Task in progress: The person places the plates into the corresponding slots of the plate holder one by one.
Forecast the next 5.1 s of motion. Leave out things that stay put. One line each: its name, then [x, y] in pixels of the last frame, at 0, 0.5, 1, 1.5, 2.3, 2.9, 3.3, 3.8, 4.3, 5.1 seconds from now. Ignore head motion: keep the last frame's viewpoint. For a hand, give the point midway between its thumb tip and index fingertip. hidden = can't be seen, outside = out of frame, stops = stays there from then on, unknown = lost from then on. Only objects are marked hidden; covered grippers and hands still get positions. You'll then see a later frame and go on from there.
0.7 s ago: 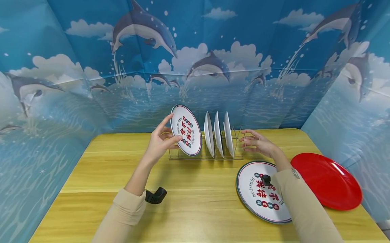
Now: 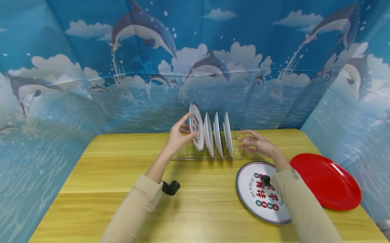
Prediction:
small white plate with red characters: [197, 126] [199, 131] [199, 133] stops
left hand: [201, 122] [204, 126] [206, 130] [207, 132] [212, 154] [233, 172] [239, 176] [244, 178] [248, 178] [248, 174]
right hand: [248, 137] [247, 137] [247, 137] [248, 137] [266, 137] [311, 167] [319, 184] [316, 192] [306, 191] [300, 188]

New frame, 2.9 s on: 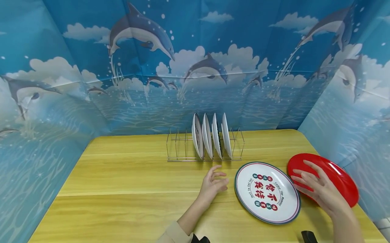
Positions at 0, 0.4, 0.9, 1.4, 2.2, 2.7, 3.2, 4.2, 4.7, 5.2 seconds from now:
large white plate with red characters: [267, 193] [267, 193] [267, 193] [267, 192] [267, 187] [258, 168] [229, 145] [161, 118] [168, 123] [179, 127]
left hand: [231, 172] [238, 177] [243, 178] [247, 178] [246, 174] [238, 158] [211, 137] [144, 118] [161, 123] [177, 126]
right hand: [308, 167] [317, 184] [313, 192] [303, 191] [298, 188] [289, 170] [267, 142] [246, 137] stops

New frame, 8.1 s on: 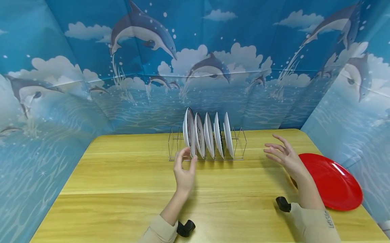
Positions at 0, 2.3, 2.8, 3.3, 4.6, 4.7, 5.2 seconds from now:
red plate: [327, 182] hidden [319, 181] [313, 182] [276, 151] [273, 150] [248, 138]
left hand: [200, 152] [290, 172] [292, 174] [289, 173] [261, 149] [257, 147] [232, 138]

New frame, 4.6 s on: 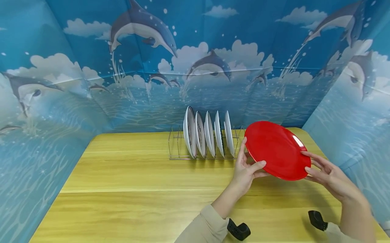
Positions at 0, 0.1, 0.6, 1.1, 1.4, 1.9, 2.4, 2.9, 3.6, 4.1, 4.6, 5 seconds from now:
red plate: [277, 151] [274, 149] [249, 137] [214, 126] [190, 122] [156, 117] [154, 120] [168, 124] [179, 130] stops
left hand: [262, 148] [258, 146] [233, 137] [196, 129] [173, 126] [141, 124] [147, 125] [168, 128] [184, 131] [186, 135] [190, 142] [192, 145]
right hand: [310, 160] [307, 157] [291, 141] [261, 137] [252, 136] [249, 135] stops

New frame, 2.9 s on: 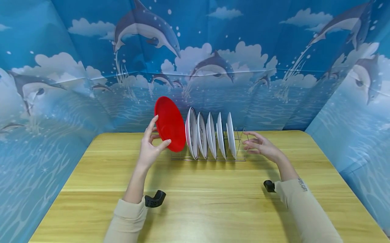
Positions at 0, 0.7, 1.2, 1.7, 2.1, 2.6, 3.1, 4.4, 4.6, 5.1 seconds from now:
small white plate with red characters: [202, 136] [202, 136] [202, 136] [202, 136] [202, 136] [196, 136] [191, 137] [191, 138] [191, 137] [189, 133]
large white plate with red characters: [192, 134] [192, 134] [192, 134] [192, 134] [192, 134] [187, 132] [182, 132] [183, 131] [182, 130] [181, 123]
red plate: [170, 124] [181, 130] [182, 133] [181, 132] [181, 132] [176, 130] [171, 128] [171, 127] [171, 127] [172, 120]
wire plate rack: [208, 148] [208, 148] [208, 148] [208, 148] [208, 148] [205, 154] [200, 159] [203, 159] [202, 159] [199, 158]
white plate with outlined emblem: [211, 136] [211, 136] [211, 136] [211, 136] [211, 136] [206, 138] [200, 140] [201, 140] [199, 140] [194, 138]
white plate with dark green border: [221, 136] [221, 136] [221, 136] [221, 136] [221, 136] [217, 141] [211, 144] [210, 145] [209, 145] [204, 145]
white plate with outlined emblem: [231, 136] [231, 136] [231, 136] [231, 136] [231, 136] [227, 144] [223, 148] [222, 148] [222, 149] [219, 155]
left hand: [170, 128] [186, 132] [188, 136] [192, 143] [194, 146] [185, 141] [179, 142] [238, 161] [237, 162] [230, 169]
right hand: [251, 137] [251, 137] [251, 137] [251, 137] [251, 138] [247, 149] [241, 157] [242, 145] [242, 147] [240, 158]

